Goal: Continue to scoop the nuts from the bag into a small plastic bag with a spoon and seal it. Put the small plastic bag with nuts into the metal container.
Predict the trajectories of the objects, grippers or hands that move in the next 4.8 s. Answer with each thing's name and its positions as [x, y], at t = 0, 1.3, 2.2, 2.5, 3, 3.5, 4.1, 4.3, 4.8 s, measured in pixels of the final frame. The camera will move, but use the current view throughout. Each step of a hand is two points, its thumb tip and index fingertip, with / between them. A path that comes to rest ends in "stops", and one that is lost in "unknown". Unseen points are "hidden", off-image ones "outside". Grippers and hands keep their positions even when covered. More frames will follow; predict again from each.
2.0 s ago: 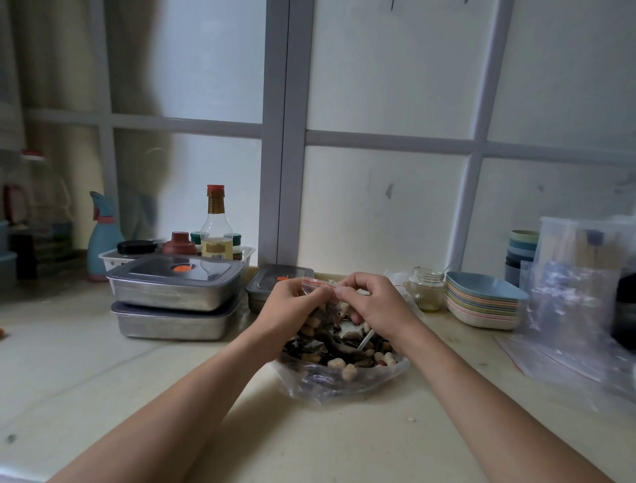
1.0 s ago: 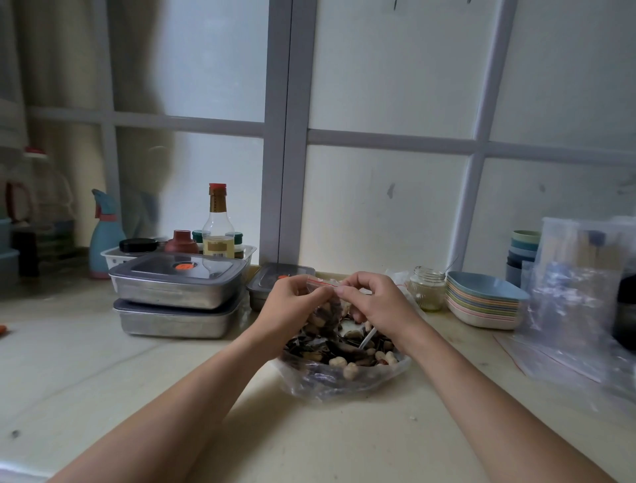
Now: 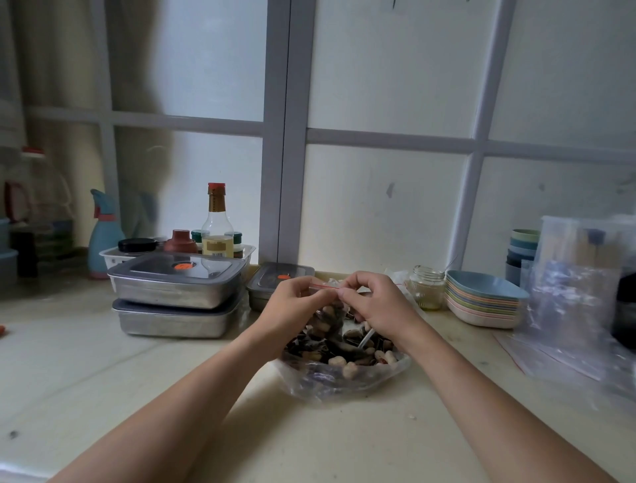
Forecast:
small clear zip bag of nuts: [326, 312] [330, 311] [329, 317] [327, 316] [322, 313] [323, 312] [329, 307] [335, 301] [310, 281]
left hand: [339, 291]/[336, 297] [333, 290]/[332, 293] [333, 293]/[331, 300] [326, 293]/[327, 298] [318, 286]/[319, 297] [314, 282]/[319, 293] [332, 301]/[327, 284] [323, 290]/[321, 285] [226, 233]/[239, 242]
right hand: [337, 288]/[339, 295] [340, 287]/[343, 293] [335, 292]/[336, 298] [338, 296]/[340, 302] [341, 292]/[343, 298] [347, 285]/[348, 293] [347, 287]/[332, 282] [317, 315]/[325, 289] [298, 286]/[294, 282]

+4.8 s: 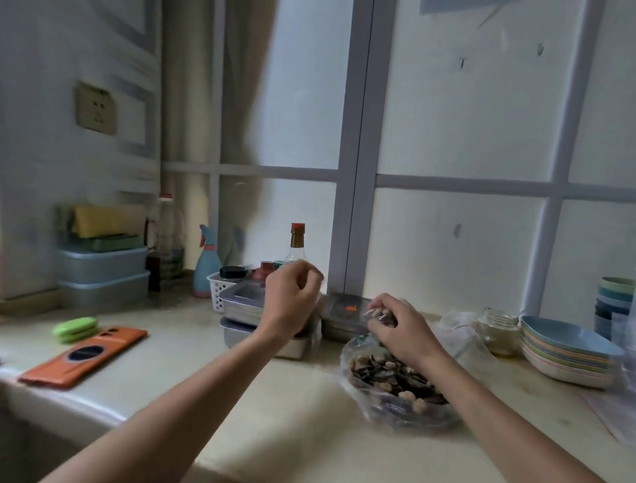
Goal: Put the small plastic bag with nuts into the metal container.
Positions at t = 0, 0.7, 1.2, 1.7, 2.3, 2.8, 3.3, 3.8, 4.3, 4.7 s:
small clear zip bag of nuts: [381, 317] [318, 331] [323, 367] [328, 368] [326, 354] [330, 334] [355, 294] [324, 304] [286, 373] [289, 370]
rectangular steel container: [253, 308] [265, 318] [254, 365] [251, 384] [247, 388] [240, 388] [261, 375] [263, 374] [259, 376] [258, 376]
gray lid with orange valve: [253, 294] [267, 302] [260, 341] [259, 353] [260, 350] [262, 328] [342, 304] [359, 308] stops
left hand: [312, 271]/[322, 279] [213, 287]/[213, 304] [211, 314]/[213, 326] [247, 374]/[241, 328] [221, 411]/[235, 313] [244, 348]/[242, 282] [234, 335]/[232, 335] [233, 332]/[235, 340] [228, 334]/[232, 341] [230, 333]/[229, 338]
right hand: [369, 321]/[367, 317] [306, 307]/[298, 313] [282, 357]/[293, 363] [281, 372]/[301, 371] [281, 359]/[302, 323] [301, 322]/[305, 322] [362, 290]/[358, 286] [307, 307]/[324, 298] [261, 358]/[269, 336] [296, 370]/[275, 358]

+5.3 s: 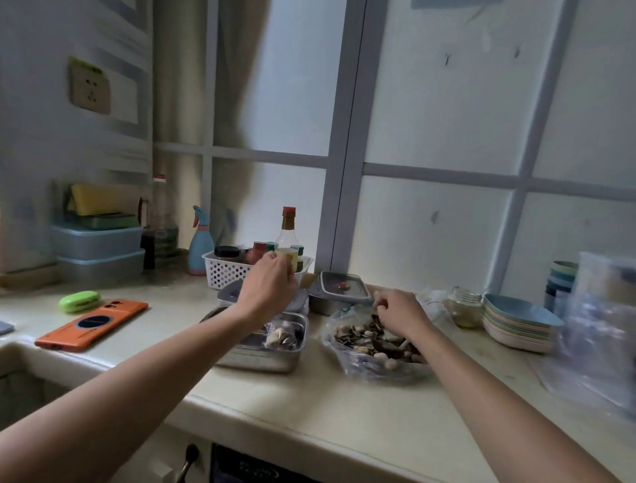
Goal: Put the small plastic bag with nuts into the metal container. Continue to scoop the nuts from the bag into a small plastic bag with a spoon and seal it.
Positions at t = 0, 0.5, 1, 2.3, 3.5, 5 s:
small clear zip bag: hidden hidden hidden [384, 294] [383, 308] [352, 307]
long metal spoon: [412, 333] [412, 333] [412, 333] [412, 333] [412, 333] [424, 312]
left hand: [288, 274]/[290, 275] [372, 308]/[379, 315] [372, 305]/[377, 313] [380, 288]/[381, 303] [401, 314]/[384, 283] [358, 313]/[342, 307]
right hand: [384, 307]/[372, 311] [424, 306]/[415, 299] [424, 310]/[414, 302] [393, 313]/[394, 303] [391, 298]/[389, 301] [427, 297]/[447, 287]

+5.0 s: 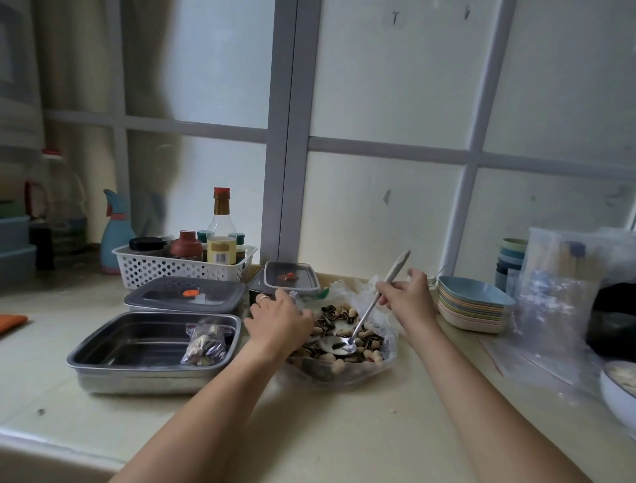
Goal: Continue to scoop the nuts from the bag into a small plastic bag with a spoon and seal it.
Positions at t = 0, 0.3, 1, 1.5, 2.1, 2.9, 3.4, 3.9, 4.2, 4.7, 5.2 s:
small clear zip bag: [295, 302] [309, 297] [296, 347] [310, 293] [314, 289] [327, 322] [334, 321] [329, 317] [339, 317] [337, 309] [333, 309]
long metal spoon: [376, 302] [376, 298] [369, 283] [378, 280] [386, 278] [397, 281] [393, 270] [387, 260] [401, 261] [383, 242] [371, 231]
left hand: [302, 308]/[284, 302] [314, 302]/[302, 290] [300, 381]/[305, 354] [316, 298]/[316, 302] [319, 307]/[301, 291] [329, 329]/[322, 316] [351, 336]/[322, 331] [348, 330]/[313, 325] [357, 329]/[330, 323] [356, 317]/[328, 317] [352, 312]/[328, 310]
right hand: [379, 285]/[400, 271] [376, 285]/[370, 297] [367, 268]/[360, 288] [371, 274]/[364, 294] [381, 270]/[373, 288] [395, 273]/[386, 288] [389, 256]/[382, 275] [385, 247]/[378, 265] [402, 246]/[391, 266] [379, 229]/[376, 245] [365, 217]/[365, 235]

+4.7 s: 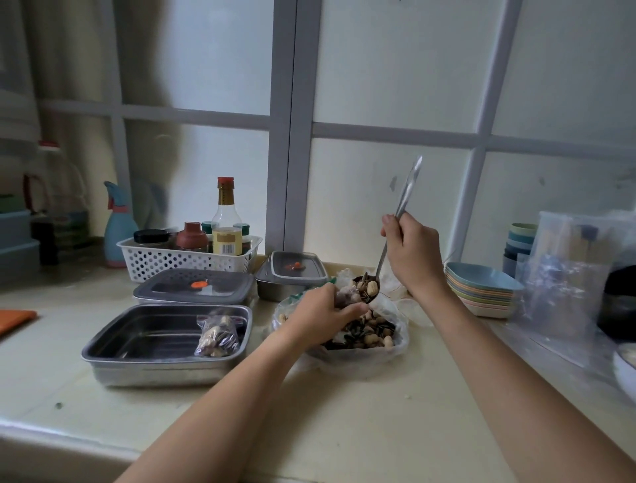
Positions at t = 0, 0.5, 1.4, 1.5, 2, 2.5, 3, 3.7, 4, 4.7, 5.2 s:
small clear zip bag: [347, 298] [343, 297] [345, 291] [344, 289] [342, 290] [338, 284] [341, 289] [318, 277] [326, 288] [329, 289] [332, 292]
long metal spoon: [394, 229] [382, 218] [372, 208] [369, 206] [368, 212] [356, 202] [371, 207] [389, 267] [392, 273] [405, 285] [420, 264]
left hand: [367, 304]/[338, 306] [363, 300]/[338, 298] [360, 291]/[341, 293] [360, 291]/[342, 291] [359, 291]/[337, 286] [356, 283]/[339, 285] [357, 288]/[339, 276] [328, 265]/[318, 264] [342, 279]/[320, 272] [348, 285]/[328, 285] [348, 295]/[328, 284]
right hand: [389, 215]/[386, 232] [376, 203]/[375, 222] [365, 194]/[371, 213] [361, 193]/[370, 212] [360, 199]/[369, 219] [349, 193]/[358, 204] [363, 197]/[371, 209] [390, 254]/[383, 266] [393, 257]/[385, 271] [403, 265]/[396, 286] [427, 245]/[413, 262]

